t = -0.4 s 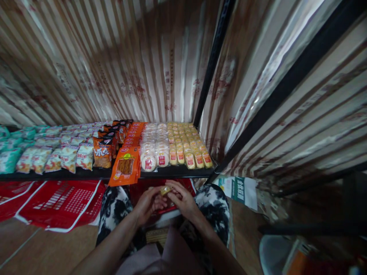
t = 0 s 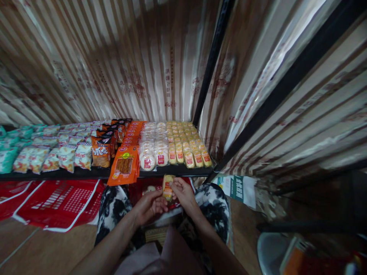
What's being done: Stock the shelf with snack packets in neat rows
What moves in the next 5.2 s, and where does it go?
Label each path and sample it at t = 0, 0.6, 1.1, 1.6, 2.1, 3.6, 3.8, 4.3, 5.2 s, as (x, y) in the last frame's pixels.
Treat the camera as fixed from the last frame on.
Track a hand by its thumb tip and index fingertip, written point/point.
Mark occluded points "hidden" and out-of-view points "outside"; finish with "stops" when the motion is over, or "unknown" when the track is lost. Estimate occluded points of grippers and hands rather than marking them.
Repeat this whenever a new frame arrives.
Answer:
small yellow snack packet with red label: (168, 186) (167, 184) (171, 176) (180, 162) (182, 161) stops
left hand: (165, 190)/(167, 197) (161, 182)/(163, 186) (170, 169)/(167, 174) (177, 159)/(176, 155) (179, 156)/(178, 154) (182, 167)/(185, 160) (183, 166)/(186, 160) (184, 166)/(187, 161) (180, 165)/(185, 156)
right hand: (170, 182)/(170, 183) (173, 181)/(172, 182) (172, 184)/(172, 171) (182, 170)/(185, 161) (190, 168)/(188, 160) (189, 169)/(187, 161) (190, 169)/(187, 161) (195, 162)/(204, 153) (186, 157)/(196, 147)

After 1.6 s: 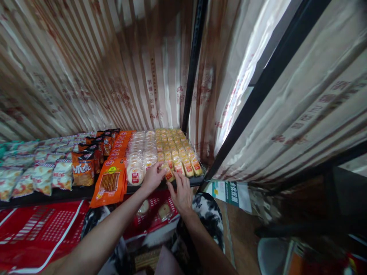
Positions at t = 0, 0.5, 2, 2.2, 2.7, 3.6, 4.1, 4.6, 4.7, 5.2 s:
left hand: (165, 169)/(164, 165) (167, 166)/(167, 164) (171, 178)/(173, 170) (172, 176)/(175, 170) (173, 176)/(176, 171) (169, 175)/(174, 166) (167, 175)/(170, 164) (162, 174)/(163, 162) stops
right hand: (170, 182)/(173, 171) (179, 178)/(177, 170) (178, 179)/(176, 171) (179, 179)/(176, 171) (184, 172)/(193, 162) (175, 166)/(185, 155) (172, 169)/(183, 156) stops

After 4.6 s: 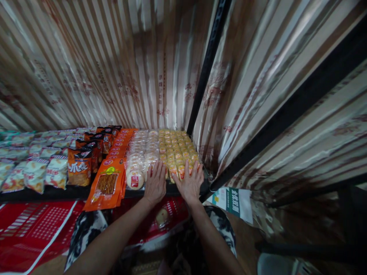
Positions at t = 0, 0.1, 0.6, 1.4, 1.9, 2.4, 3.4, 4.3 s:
left hand: (164, 179)/(166, 166) (164, 179)/(166, 166) (164, 180)/(167, 166) (166, 176)/(168, 163) (180, 167)/(178, 155) (183, 165)/(183, 156) (183, 164)/(183, 156) (187, 155)/(182, 149)
right hand: (175, 173)/(188, 161) (174, 175)/(188, 161) (173, 172)/(188, 161) (172, 172)/(187, 161) (182, 171)/(192, 160) (183, 173)/(194, 161) (180, 174)/(195, 163) (175, 172)/(195, 164)

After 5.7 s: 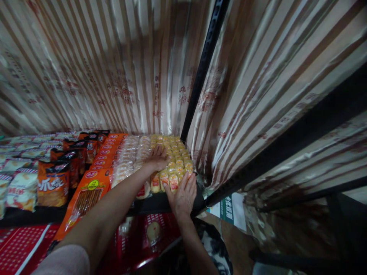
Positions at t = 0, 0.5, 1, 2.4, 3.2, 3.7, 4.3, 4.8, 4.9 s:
left hand: (170, 157)/(165, 150) (173, 159)/(171, 152) (174, 164)/(170, 157) (185, 162)/(181, 155) (190, 159)/(187, 153) (189, 156)/(184, 149) (190, 156)/(186, 152) (185, 170)/(182, 158) (177, 185)/(177, 171)
right hand: (166, 183)/(188, 174) (166, 184)/(188, 173) (166, 183)/(187, 173) (166, 185)/(187, 175) (166, 186)/(188, 175) (166, 186)/(188, 176) (166, 186)/(188, 175) (171, 186)/(188, 175) (177, 187)/(187, 175)

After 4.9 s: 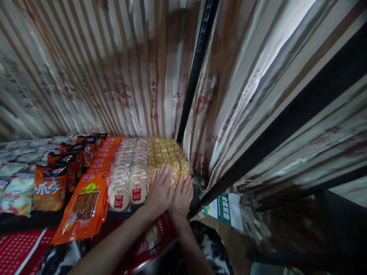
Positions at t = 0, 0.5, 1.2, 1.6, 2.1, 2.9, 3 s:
left hand: (174, 185)/(173, 171) (153, 236)/(158, 218) (133, 251)/(144, 234) (133, 224)/(138, 207) (135, 210)/(140, 195) (139, 207)/(142, 190) (140, 207)/(142, 190)
right hand: (174, 188)/(183, 176) (167, 188)/(183, 177) (163, 201)/(160, 191) (156, 197)/(152, 186) (137, 181)/(133, 172) (111, 164)/(115, 153) (112, 163)/(115, 154)

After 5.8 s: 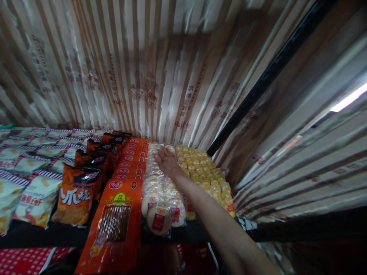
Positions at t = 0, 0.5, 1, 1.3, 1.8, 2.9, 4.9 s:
right hand: (158, 157)/(158, 151) (161, 157)/(163, 151) (162, 156)/(164, 149) (174, 166)/(172, 155) (176, 250)/(169, 228) (175, 246)/(171, 223) unknown

